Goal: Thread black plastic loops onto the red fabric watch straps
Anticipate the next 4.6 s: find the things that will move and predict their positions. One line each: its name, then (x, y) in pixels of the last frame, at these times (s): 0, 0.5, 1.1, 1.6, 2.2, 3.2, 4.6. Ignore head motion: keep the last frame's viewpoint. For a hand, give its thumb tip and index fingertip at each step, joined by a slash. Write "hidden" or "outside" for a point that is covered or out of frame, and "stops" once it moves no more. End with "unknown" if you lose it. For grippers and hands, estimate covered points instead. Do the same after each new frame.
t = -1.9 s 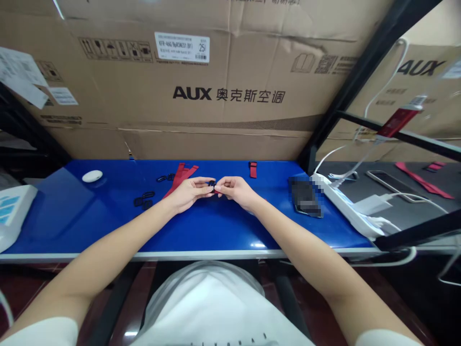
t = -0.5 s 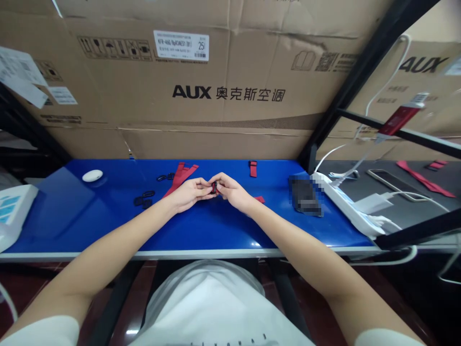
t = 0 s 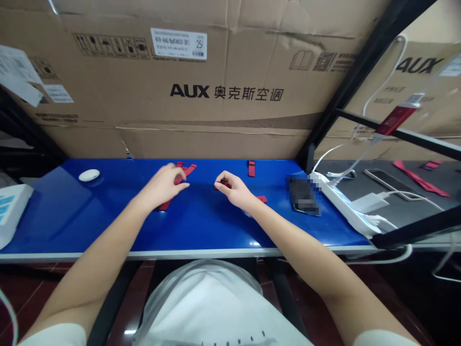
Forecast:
red fabric watch strap: (228, 185) (230, 182) (228, 181) (225, 183) (222, 186) (220, 183) (215, 175)
black plastic loop: (146, 202) (149, 200) (171, 175) (219, 176) (218, 183) stops
left hand: (191, 187)/(185, 182) (160, 201)/(153, 198) (176, 178)/(171, 180) (222, 174)/(221, 173) (221, 184)/(217, 179) stops
right hand: (215, 184)/(217, 186) (218, 181)/(221, 183) (218, 177)/(220, 178) (220, 175)/(224, 179) (221, 183)/(223, 185) (219, 183)/(219, 182) (218, 183)/(221, 187)

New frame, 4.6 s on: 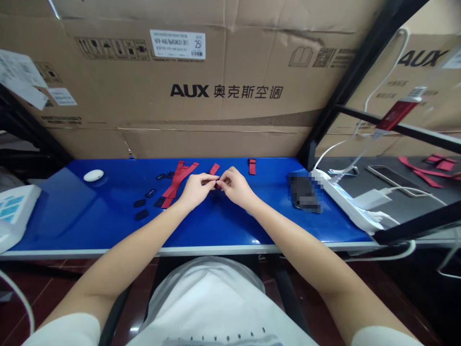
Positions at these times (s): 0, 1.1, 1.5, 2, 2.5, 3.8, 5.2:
red fabric watch strap: (215, 173) (219, 182) (224, 184) (225, 183) (224, 182) (216, 184) (216, 181)
black plastic strap buckle: hidden hidden hidden hidden hidden (236, 192) (219, 182)
black plastic loop: (218, 183) (217, 178) (216, 179) (217, 180) (216, 181) (197, 171) hidden
left hand: (219, 183)/(221, 178) (214, 179)/(213, 173) (216, 180)/(219, 175) (218, 182)/(217, 184) (219, 183)/(216, 185) (193, 169)/(196, 169) (218, 177)/(211, 180)
right hand: (218, 181)/(222, 185) (219, 178)/(221, 180) (219, 177)/(224, 181) (212, 190)/(217, 179) (213, 189)/(214, 180) (238, 195)/(223, 183) (222, 183)/(223, 176)

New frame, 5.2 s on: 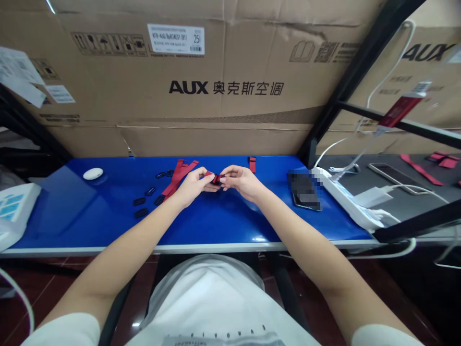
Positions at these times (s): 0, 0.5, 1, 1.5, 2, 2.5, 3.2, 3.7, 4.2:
red fabric watch strap: (215, 179) (217, 179) (220, 179) (219, 180) (220, 187) (219, 184) (219, 179) stops
left hand: (218, 175)/(211, 178) (218, 174)/(211, 173) (217, 173)/(217, 169) (219, 179)/(220, 173) (220, 186)/(221, 181) (220, 182)/(221, 177) (221, 185)/(218, 175) (220, 184)/(217, 175) (216, 179)/(209, 177)
right hand: (222, 181)/(222, 174) (223, 179)/(222, 176) (222, 175)/(226, 172) (218, 181)/(223, 181) (220, 188)/(224, 186) (219, 183)/(223, 176) stops

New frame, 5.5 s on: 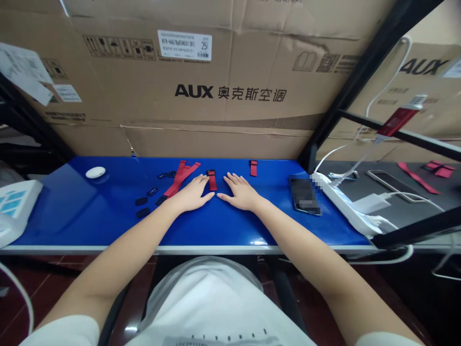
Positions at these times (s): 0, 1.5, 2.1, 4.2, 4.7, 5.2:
red fabric watch strap: (212, 181) (212, 181) (212, 181) (245, 164) stops
red fabric watch strap: (183, 176) (183, 176) (183, 176) (181, 175) (210, 176) (216, 184)
black plastic strap buckle: (212, 174) (212, 174) (212, 174) (245, 161) stops
left hand: (214, 193)/(210, 178) (213, 191)/(204, 177) (214, 191)/(204, 177) (181, 179)/(172, 174) (209, 181)/(211, 181) (209, 183)/(213, 183)

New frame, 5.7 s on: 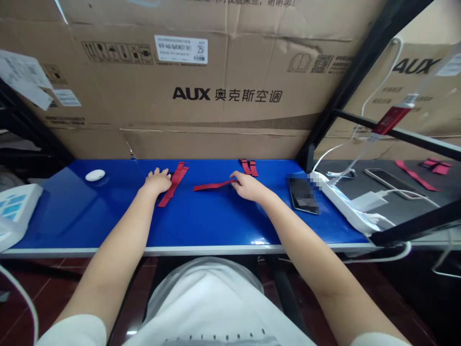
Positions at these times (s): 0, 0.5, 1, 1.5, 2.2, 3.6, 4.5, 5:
red fabric watch strap: (215, 185) (216, 184) (216, 185) (219, 189) (218, 187) (221, 183) (223, 186) (227, 186)
black plastic strap buckle: (163, 176) (164, 175) (176, 175) (192, 175) (206, 181) (213, 178) (218, 183) (219, 181)
left hand: (169, 176)/(166, 169) (166, 179)/(165, 175) (165, 184)/(164, 183) (197, 176)/(192, 172) (215, 184)/(211, 180) (220, 185)/(218, 178) stops
right hand: (233, 182)/(229, 178) (238, 186)/(228, 182) (218, 192)/(222, 183) (220, 191)/(218, 190) (224, 187)/(224, 189) (220, 180)/(222, 184) (221, 179)/(223, 183) (220, 179)/(219, 176)

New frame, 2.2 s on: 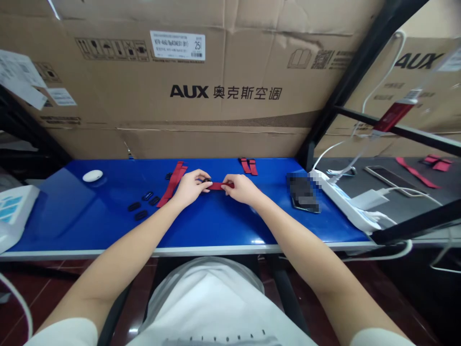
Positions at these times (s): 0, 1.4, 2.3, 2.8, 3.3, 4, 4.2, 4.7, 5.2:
red fabric watch strap: (218, 186) (221, 183) (222, 185) (226, 186) (234, 184) (232, 184) (232, 184) (231, 183) (228, 181)
black plastic strap buckle: (205, 181) (213, 178) (217, 182) (218, 181) (229, 177) hidden hidden hidden hidden
black plastic loop: (154, 201) (154, 201) (154, 201) (154, 201) (157, 200) (161, 200) (163, 195) (167, 179) (219, 176)
left hand: (215, 184)/(210, 179) (220, 184)/(217, 177) (219, 183)/(214, 179) (218, 182)/(215, 179) (174, 195)/(176, 182) (165, 201)/(157, 201) (166, 198)/(159, 199) (169, 183)/(170, 183) (225, 179)/(223, 173)
right hand: (224, 187)/(224, 188) (220, 179)/(222, 183) (220, 178)/(222, 182) (220, 178)/(219, 175) (228, 175)/(232, 176) (223, 178)/(227, 180) (222, 179)/(225, 181) stops

